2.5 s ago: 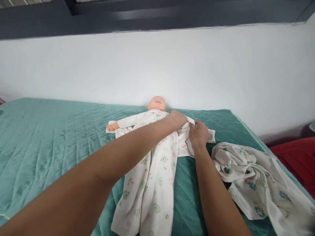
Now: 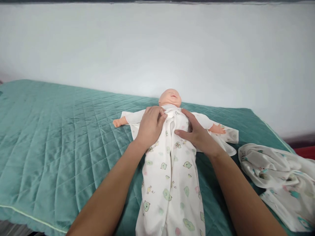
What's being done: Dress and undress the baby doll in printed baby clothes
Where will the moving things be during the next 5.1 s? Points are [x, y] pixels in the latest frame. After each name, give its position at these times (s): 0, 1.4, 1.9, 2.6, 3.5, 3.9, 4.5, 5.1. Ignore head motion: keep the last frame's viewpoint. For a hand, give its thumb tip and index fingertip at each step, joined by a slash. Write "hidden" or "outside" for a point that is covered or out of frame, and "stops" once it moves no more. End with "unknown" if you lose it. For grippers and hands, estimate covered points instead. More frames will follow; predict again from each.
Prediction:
baby doll with white cloth body: [170, 128] [174, 126] [175, 128] [175, 143] [175, 143] [175, 143] [176, 127] [175, 130]
baby pants with green and pink print: [171, 174] [170, 177] [169, 182] [169, 183] [169, 187] [169, 186] [173, 168] [172, 170]
left hand: [165, 115]/[164, 117] [173, 121]/[169, 123] [172, 118]/[165, 131] [150, 143]/[151, 146] [148, 143]/[147, 147] [158, 152]/[154, 149] [166, 135]/[158, 135] [164, 136]/[158, 136]
right hand: [175, 130]/[181, 110] [175, 133]/[181, 115] [177, 133]/[184, 131] [181, 134]/[184, 136] [189, 156]/[192, 163] [187, 155]/[192, 152] [185, 134]/[194, 136] [189, 151]/[195, 160]

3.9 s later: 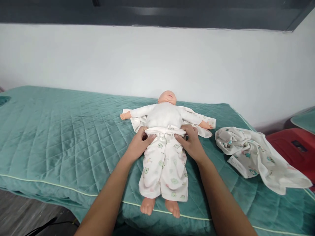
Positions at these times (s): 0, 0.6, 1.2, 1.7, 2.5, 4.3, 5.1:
baby doll with white cloth body: [165, 123] [166, 115] stops
baby pants with green and pink print: [164, 163] [166, 149] [166, 152] stops
left hand: [154, 134]/[151, 134] [160, 123]/[153, 124] [158, 124]/[154, 125] [155, 133]/[148, 140] [155, 130]/[151, 135] stops
right hand: [175, 135]/[179, 133] [174, 121]/[181, 123] [177, 133]/[182, 139] [177, 133]/[182, 138] [170, 128]/[177, 114] [179, 117]/[179, 121] unknown

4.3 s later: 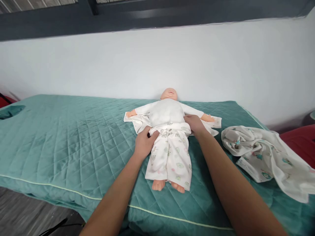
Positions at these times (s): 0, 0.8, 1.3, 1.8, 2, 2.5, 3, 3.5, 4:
baby pants with green and pink print: [169, 155] [170, 155] [169, 155] [171, 146] [170, 149] [170, 150] [167, 151] [168, 153] [167, 156]
left hand: [157, 131]/[153, 135] [157, 130]/[153, 135] [157, 130]/[153, 135] [160, 122]/[156, 126] [158, 124]/[156, 127] [157, 136]/[156, 138] [152, 135]/[155, 134] [153, 150]/[153, 150] [158, 166]/[154, 163]

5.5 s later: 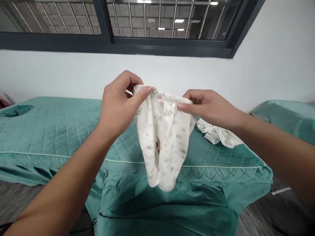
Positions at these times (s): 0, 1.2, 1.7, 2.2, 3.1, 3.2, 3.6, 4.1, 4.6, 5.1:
baby doll with white cloth body: [158, 144] [162, 112] [158, 106] [126, 107] [112, 108] stops
baby pants with green and pink print: [164, 134] [142, 139] [142, 139] [142, 139] [142, 140] [142, 140] [168, 128] [189, 123] [165, 123] [160, 117]
baby top with green and pink print: [183, 115] [183, 115] [183, 115] [183, 115] [154, 115] [153, 115] [174, 119] [195, 127] [164, 141] [158, 136]
left hand: [150, 88]/[142, 89] [157, 118]/[156, 118] [156, 108]/[158, 112] [116, 106]/[120, 110] [140, 136]/[139, 131] [141, 137]/[140, 133] [161, 121]/[164, 119] [182, 123]/[193, 113] [167, 138]/[156, 115] [154, 119]/[148, 111]
right hand: [176, 103]/[182, 108] [163, 107]/[170, 99] unknown

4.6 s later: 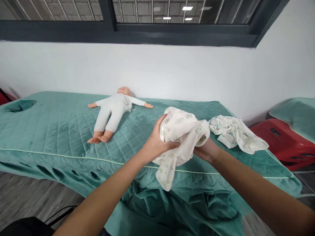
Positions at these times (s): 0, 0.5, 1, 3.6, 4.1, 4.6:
baby pants with green and pink print: [178, 126] [170, 117] [189, 144] hidden hidden hidden
baby top with green and pink print: [180, 151] [171, 141] [206, 158] hidden hidden hidden
left hand: [178, 143]/[166, 115] [164, 120]/[157, 110] [187, 149]/[180, 138] unknown
right hand: [181, 130]/[173, 121] [168, 150]/[165, 148] [188, 140]/[182, 130] unknown

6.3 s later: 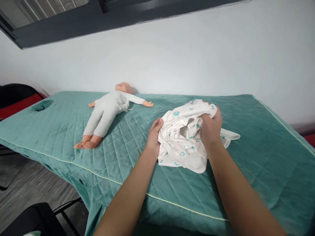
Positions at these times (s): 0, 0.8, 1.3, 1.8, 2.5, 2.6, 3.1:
baby top with teal print: [183, 152] [187, 155] [187, 142] [187, 145] [188, 144] [188, 144] [194, 159]
baby pants with teal print: [192, 117] [173, 124] outside [274, 161] [279, 163] [282, 160] hidden
left hand: [165, 120]/[162, 119] [183, 133]/[177, 126] [181, 129]/[178, 124] [178, 127]/[176, 124] [178, 126]/[175, 123] [177, 126]/[171, 121] [215, 144]/[201, 139]
right hand: [200, 111]/[204, 103] [170, 133]/[172, 118] outside [294, 152]/[285, 144] [270, 157]/[272, 135] [258, 159]/[256, 141] [215, 136]/[200, 108]

